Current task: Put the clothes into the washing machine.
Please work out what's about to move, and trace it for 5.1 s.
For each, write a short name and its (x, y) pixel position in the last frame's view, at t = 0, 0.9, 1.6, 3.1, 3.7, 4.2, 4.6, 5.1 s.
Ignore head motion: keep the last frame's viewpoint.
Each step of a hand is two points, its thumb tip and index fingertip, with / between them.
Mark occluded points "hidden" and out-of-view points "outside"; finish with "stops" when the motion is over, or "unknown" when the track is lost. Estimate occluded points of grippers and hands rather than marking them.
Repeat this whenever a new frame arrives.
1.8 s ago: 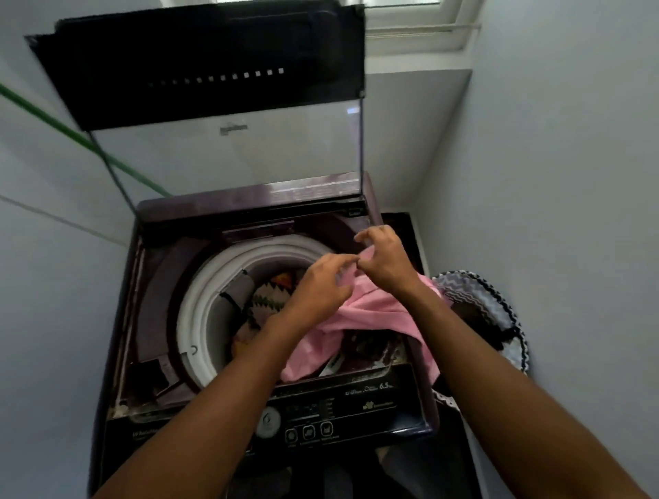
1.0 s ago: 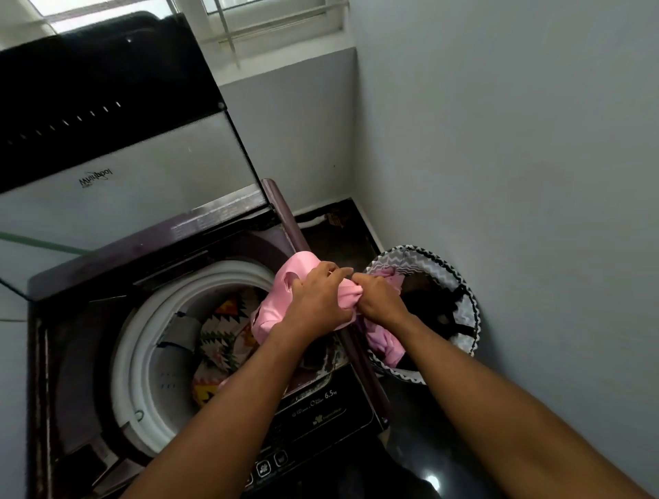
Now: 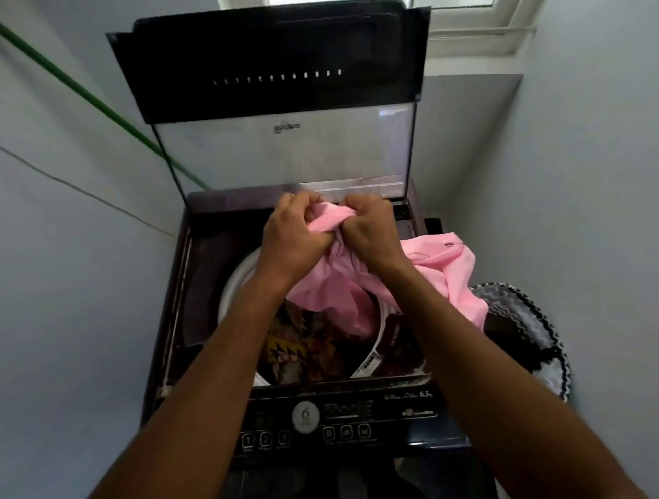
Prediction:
pink cloth: (350, 278) (406, 321) (405, 283) (384, 301) (386, 292) (386, 298) (394, 322) (366, 289)
left hand: (332, 230)/(324, 206) (427, 315)/(423, 253) (453, 326)/(448, 257) (321, 316)/(318, 274) (443, 354)/(449, 275) (440, 338)/(447, 262) (405, 266)/(405, 237) (279, 258)/(268, 249)
right hand: (347, 222)/(342, 227) (412, 271)/(440, 235) (431, 272)/(433, 273) (316, 299)/(315, 277) (417, 293)/(449, 255) (439, 281)/(443, 283) (404, 258)/(398, 242) (277, 264)/(281, 252)

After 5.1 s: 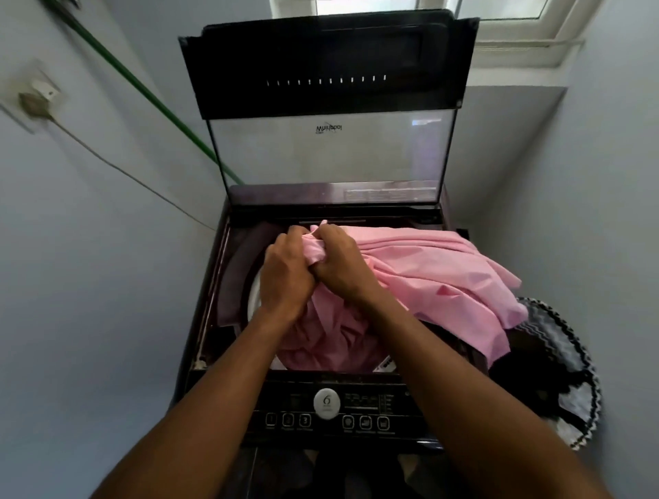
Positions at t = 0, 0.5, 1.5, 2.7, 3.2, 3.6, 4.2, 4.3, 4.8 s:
pink cloth: (396, 283) (414, 295) (377, 284) (331, 334) (335, 306) stops
left hand: (313, 249)/(304, 240) (335, 322)/(330, 289) (452, 302)/(447, 244) (318, 299)/(321, 279) (393, 281)/(397, 266) (471, 300)/(483, 284) (525, 350)/(529, 331) (522, 358)/(523, 337) (521, 364)/(521, 345)
right hand: (311, 255)/(315, 244) (350, 297)/(355, 256) (445, 279)/(437, 250) (331, 291)/(332, 279) (398, 270)/(401, 271) (501, 302)/(493, 300) (538, 372)/(547, 368) (533, 375)/(546, 371) (510, 362)/(542, 385)

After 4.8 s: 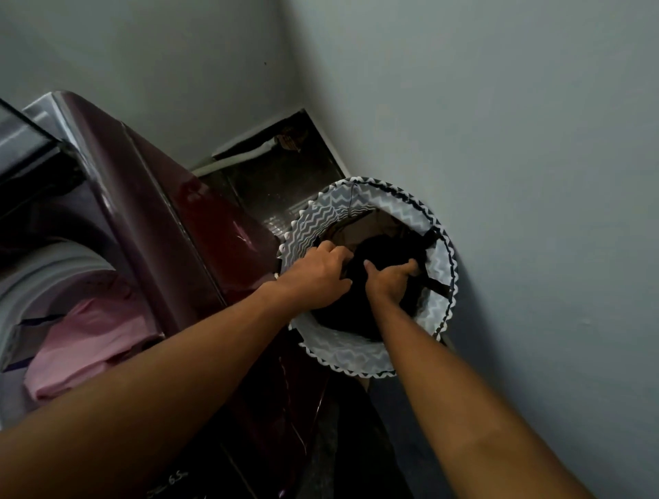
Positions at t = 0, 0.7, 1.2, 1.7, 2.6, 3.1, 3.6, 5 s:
dark navy garment: (373, 283) (329, 264) (170, 307) outside (99, 385) (235, 327) (222, 323) (98, 328)
left hand: (350, 280)/(348, 252) (352, 260)/(336, 216) (197, 256)/(205, 269) unknown
right hand: (365, 262)/(408, 263) (328, 220)/(354, 218) (248, 172)/(249, 175) outside (49, 289)/(34, 281) (282, 326)/(264, 319) (241, 256)/(244, 262) (5, 335)/(10, 289)

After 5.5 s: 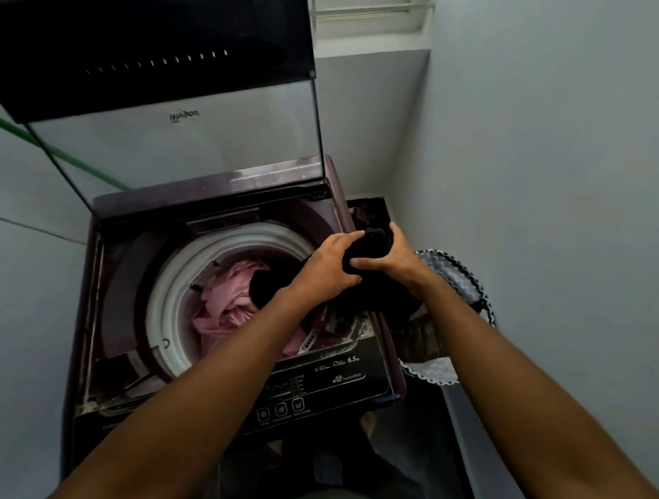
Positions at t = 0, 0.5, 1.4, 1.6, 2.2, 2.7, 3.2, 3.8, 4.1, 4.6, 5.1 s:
dark navy garment: (369, 276) (370, 280) (233, 265) (231, 283) (274, 305) (280, 278) (283, 274) (269, 293) (257, 302) (267, 287) (267, 287)
left hand: (358, 279)/(361, 231) (363, 282)/(363, 232) (194, 246)/(194, 180) (188, 268)/(189, 210) (275, 275)/(287, 252) (357, 271)/(352, 237) (359, 270)/(344, 230) (257, 262)/(249, 226) (213, 284)/(203, 247) (219, 285)/(226, 259) (334, 271)/(343, 254)
right hand: (349, 263)/(389, 226) (365, 276)/(370, 283) (197, 220)/(197, 223) (185, 248)/(191, 253) (302, 237)/(303, 235) (342, 243)/(380, 240) (344, 246)/(359, 249) (233, 239)/(238, 232) (186, 260)/(192, 252) (244, 264)/(242, 257) (360, 247)/(356, 243)

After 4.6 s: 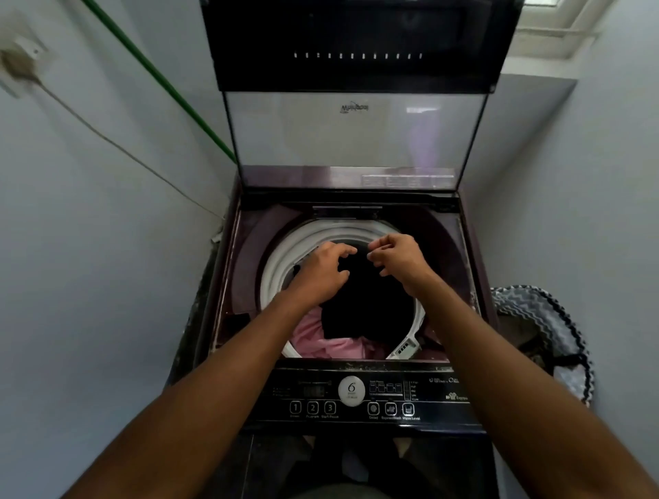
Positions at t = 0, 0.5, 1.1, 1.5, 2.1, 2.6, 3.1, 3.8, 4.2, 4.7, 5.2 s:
brown cloth: (523, 337) (523, 337) (523, 337) (523, 337) (593, 336) outside outside (639, 270) (440, 258) (493, 283) (561, 297)
left hand: (345, 273)/(354, 250) (465, 288)/(477, 273) (548, 328)/(553, 319) (525, 350)/(519, 332) (515, 339)/(508, 324) (556, 324)/(555, 311) (588, 307)/(575, 293) (516, 212)/(520, 223) (365, 175)/(381, 177) (390, 251)/(402, 237) (453, 261)/(483, 230)
right hand: (371, 259)/(370, 252) (493, 270)/(493, 265) (569, 346)/(566, 347) (533, 349)/(534, 347) (510, 332)/(518, 339) (580, 299)/(576, 309) (570, 333)/(565, 329) (557, 238)/(558, 232) (383, 230)/(368, 223) (374, 266)/(374, 256) (505, 304)/(497, 261)

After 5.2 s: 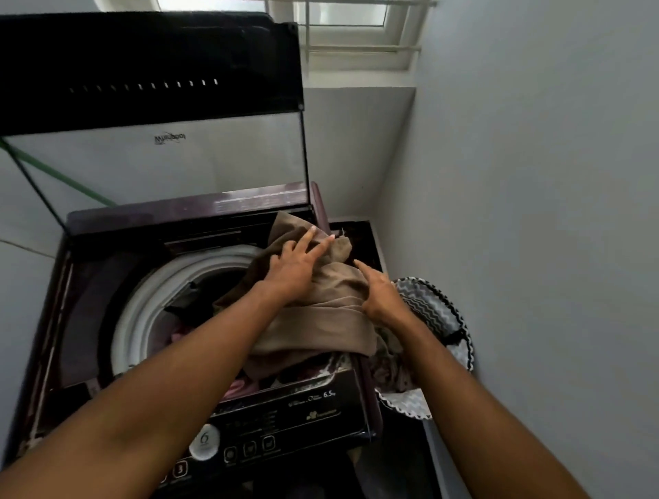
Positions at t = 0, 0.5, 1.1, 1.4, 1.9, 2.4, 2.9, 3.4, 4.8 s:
brown cloth: (321, 309) (322, 323) (283, 303) (244, 305) (272, 322) (297, 334) (315, 325) (307, 322) (250, 304)
left hand: (310, 273)/(332, 238) (309, 292)/(294, 287) (243, 319)/(246, 304) (164, 308)/(175, 312) (194, 331)/(191, 294) (283, 314)/(290, 280) (350, 356)/(364, 290) (350, 336)/(358, 270) (201, 349)/(208, 311)
right hand: (366, 305)/(356, 264) (362, 321)/(360, 303) (293, 248)/(298, 253) (180, 254)/(187, 252) (204, 313)/(209, 290) (303, 313)/(321, 247) (367, 337)/(357, 282) (357, 308)/(355, 309) (214, 313)/(212, 293)

